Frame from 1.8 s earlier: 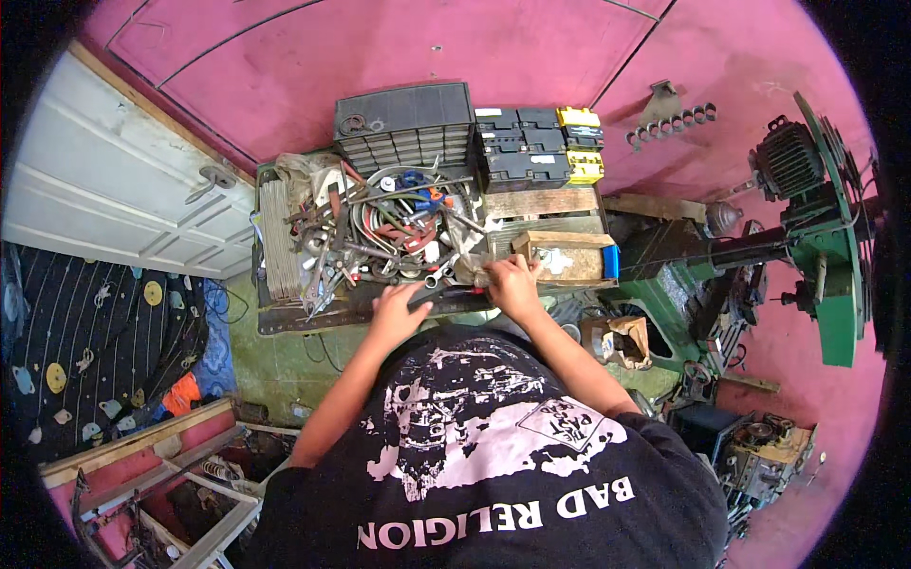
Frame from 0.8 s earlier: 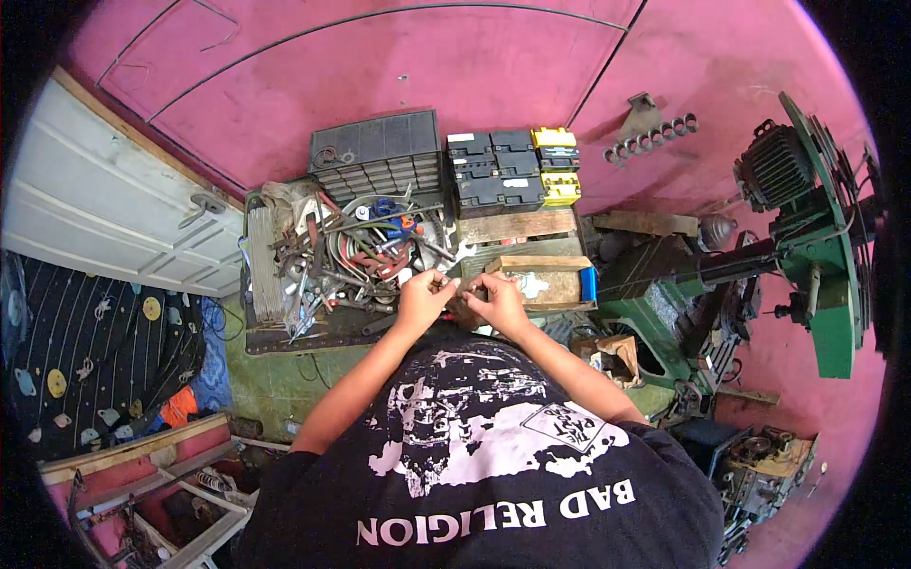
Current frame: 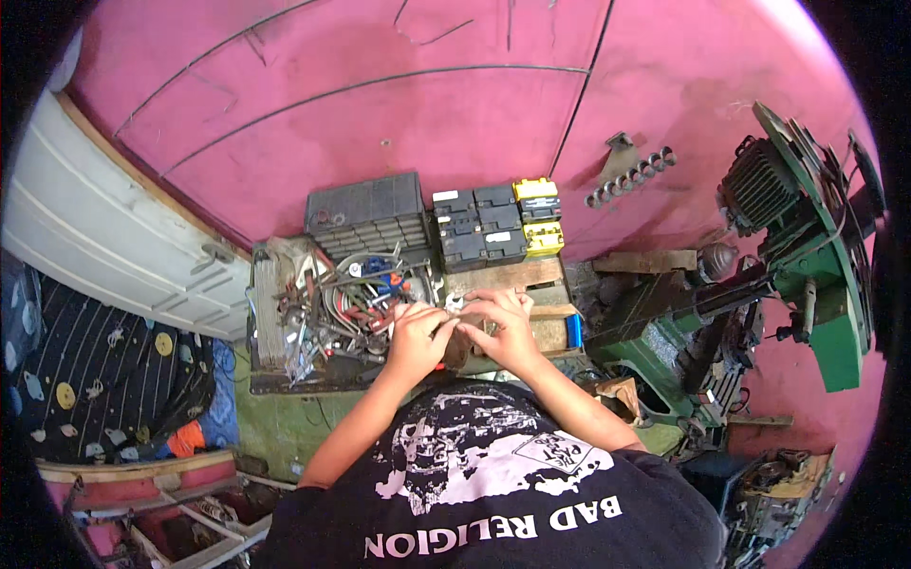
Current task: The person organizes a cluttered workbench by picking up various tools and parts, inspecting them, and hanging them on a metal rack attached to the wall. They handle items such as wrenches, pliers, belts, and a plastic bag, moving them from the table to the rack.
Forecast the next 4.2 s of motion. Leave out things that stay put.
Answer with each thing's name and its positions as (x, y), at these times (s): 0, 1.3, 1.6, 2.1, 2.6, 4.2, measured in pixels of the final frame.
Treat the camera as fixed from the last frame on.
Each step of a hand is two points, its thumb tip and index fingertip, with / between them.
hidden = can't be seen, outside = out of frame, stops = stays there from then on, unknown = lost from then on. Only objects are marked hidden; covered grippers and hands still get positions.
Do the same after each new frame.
clear plastic bag of parts: (460, 343) (493, 118) (504, 139) (496, 126) stops
left hand: (454, 324)/(449, 321) (477, 60)/(468, 65) (497, 75)/(490, 70) (424, 352)/(422, 346) (397, 376)/(394, 370) (360, 387)/(355, 372)
right hand: (465, 323)/(465, 309) (500, 58)/(507, 57) (512, 70)/(516, 64) (502, 319)/(497, 310) (477, 350)/(470, 342) (437, 366)/(436, 347)

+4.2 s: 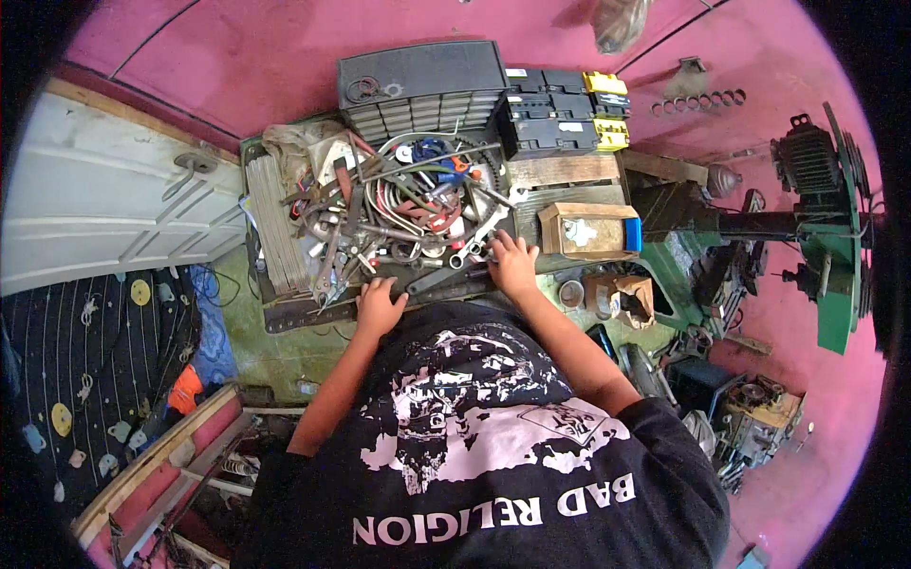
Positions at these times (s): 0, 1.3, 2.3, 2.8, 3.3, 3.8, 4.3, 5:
small black loop filter wrench: hidden hidden hidden hidden hidden hidden (382, 254) (403, 267)
left hand: (404, 297)/(393, 279) (465, 289)/(458, 280) (431, 235)/(408, 206) (432, 222)/(424, 218) (390, 271)/(378, 251) (363, 287)/(326, 266) (371, 260)/(359, 261) (384, 255)/(389, 256)
right hand: (493, 265)/(491, 243) (502, 272)/(504, 269) (438, 215)/(414, 186) (449, 222)/(430, 199) (514, 255)/(509, 237) (471, 266)/(450, 242) (405, 265)/(403, 258) (418, 278)/(424, 271)

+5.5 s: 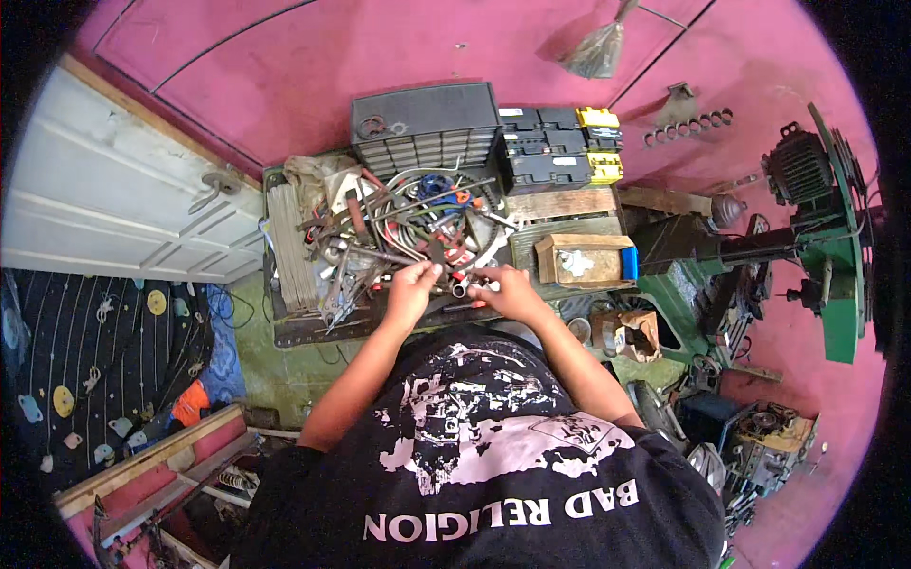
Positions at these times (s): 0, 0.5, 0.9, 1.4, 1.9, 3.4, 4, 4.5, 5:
small black loop filter wrench: (440, 266) (537, 231) (662, 63) (625, 15) (630, 14) (630, 14) (630, 14) (630, 14) hidden
dark belt strap wrench: (356, 215) (356, 215) hidden hidden hidden (371, 221) (524, 182) (656, 31) (607, 40)
left hand: (437, 267)/(441, 270) (535, 253)/(524, 231) (639, 50)/(622, 28) outside (586, 96)/(583, 82) (371, 224)/(362, 215) (510, 182)/(505, 163) outside (596, 32)/(584, 23)
right hand: (476, 291)/(475, 280) (536, 240)/(536, 217) (662, 58)/(652, 43) outside (596, 67)/(596, 58) (371, 235)/(378, 232) (522, 193)/(524, 169) (662, 4)/outside (609, 47)/(611, 29)

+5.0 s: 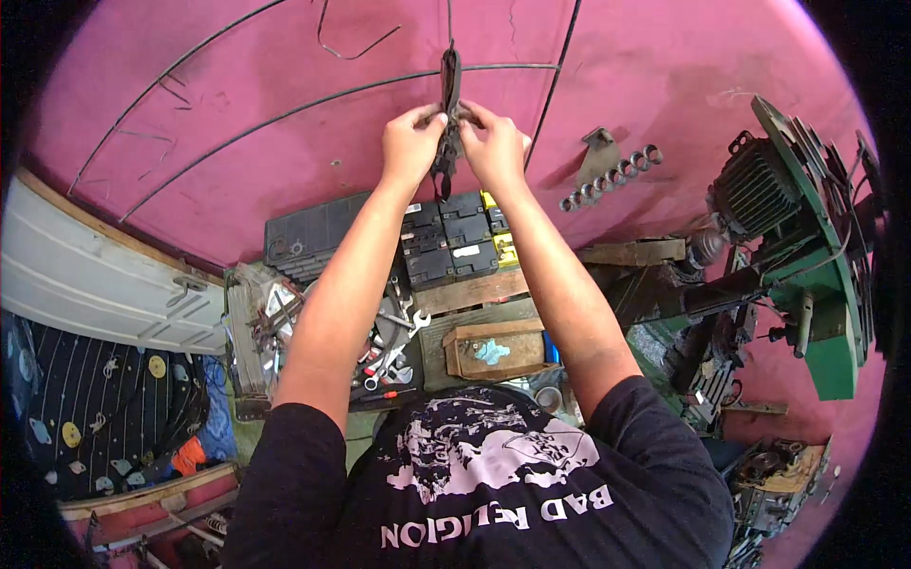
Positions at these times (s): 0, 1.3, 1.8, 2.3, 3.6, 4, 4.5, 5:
steel ratchet wrench: hidden (313, 354) (311, 355) (329, 372) (629, 160) (634, 157) (646, 154) (641, 171)
left hand: (443, 117)/(437, 108) (314, 360)/(302, 345) (314, 361)/(315, 358) (324, 361)/(326, 366) (631, 172)/(629, 148) (635, 162)/(627, 145) (647, 154)/(643, 144) (633, 190)/(633, 182)
right hand: (460, 129)/(463, 106) (364, 323)/(361, 302) (339, 377)/(342, 367) (355, 396)/(357, 387) (645, 160)/(643, 151) (650, 171)/(644, 150) (641, 187)/(647, 164) (632, 174)/(641, 168)

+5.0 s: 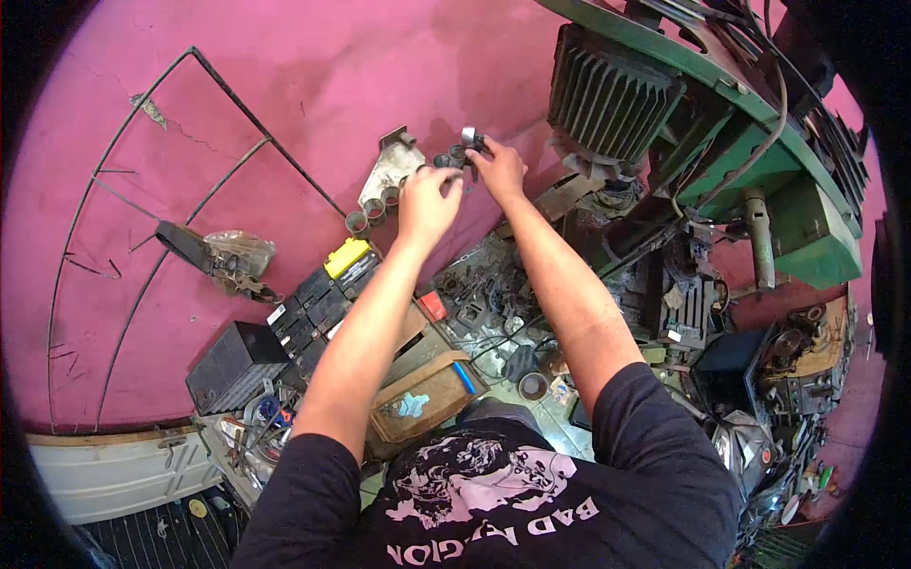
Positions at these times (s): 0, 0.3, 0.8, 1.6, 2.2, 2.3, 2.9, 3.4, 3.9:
rusty locking pliers: (272, 484) (272, 484) (272, 484) (272, 484) (277, 479) (277, 479) (255, 486) (316, 467) (484, 323)
left hand: (456, 183)/(454, 173) (432, 274)/(430, 262) (351, 415)/(346, 406) (304, 488)/(301, 485) (299, 500)/(275, 496) (299, 500)/(277, 495) (255, 504)/(244, 503) (295, 497)/(273, 508) (451, 371)/(431, 309)
right hand: (465, 154)/(476, 139) (463, 147)/(482, 134) (475, 151)/(493, 136) (311, 466)/(296, 461) (291, 473)/(291, 467) (290, 476)/(290, 471) (271, 471)/(271, 466) (361, 429)/(345, 424) (474, 321)/(463, 313)

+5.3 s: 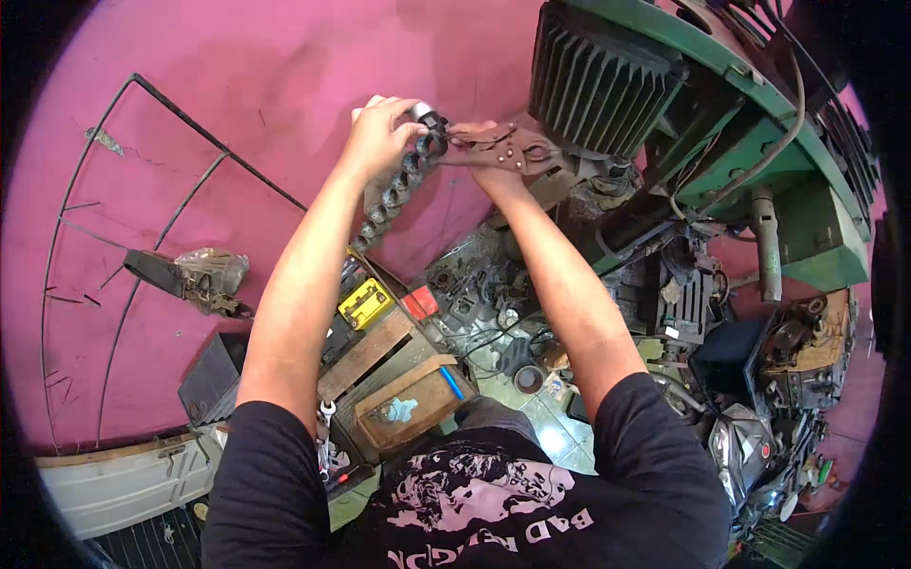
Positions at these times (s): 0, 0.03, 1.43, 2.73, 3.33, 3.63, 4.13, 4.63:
steel ratchet wrench: (428, 119) (425, 122) (424, 127) (455, 142) stops
rusty locking pliers: (495, 149) (490, 150) (445, 122) (470, 137) stops
blue glue gun with orange trigger: (266, 422) (266, 422) (266, 422) (266, 422) (266, 422) (266, 422) (287, 418) (304, 420)
left hand: (422, 127)/(418, 102) (419, 129)/(414, 105) (435, 131)/(421, 127) (344, 413)/(322, 398) (322, 484)/(312, 481) (329, 465)/(335, 466) (312, 409)/(318, 413) (315, 406)/(342, 408)
right hand: (451, 148)/(455, 134) (449, 147)/(452, 133) (453, 142)/(456, 124) (459, 285)/(457, 270) (331, 420)/(329, 409) (331, 423)/(337, 415) (334, 435)/(342, 426) (352, 433)/(355, 437)

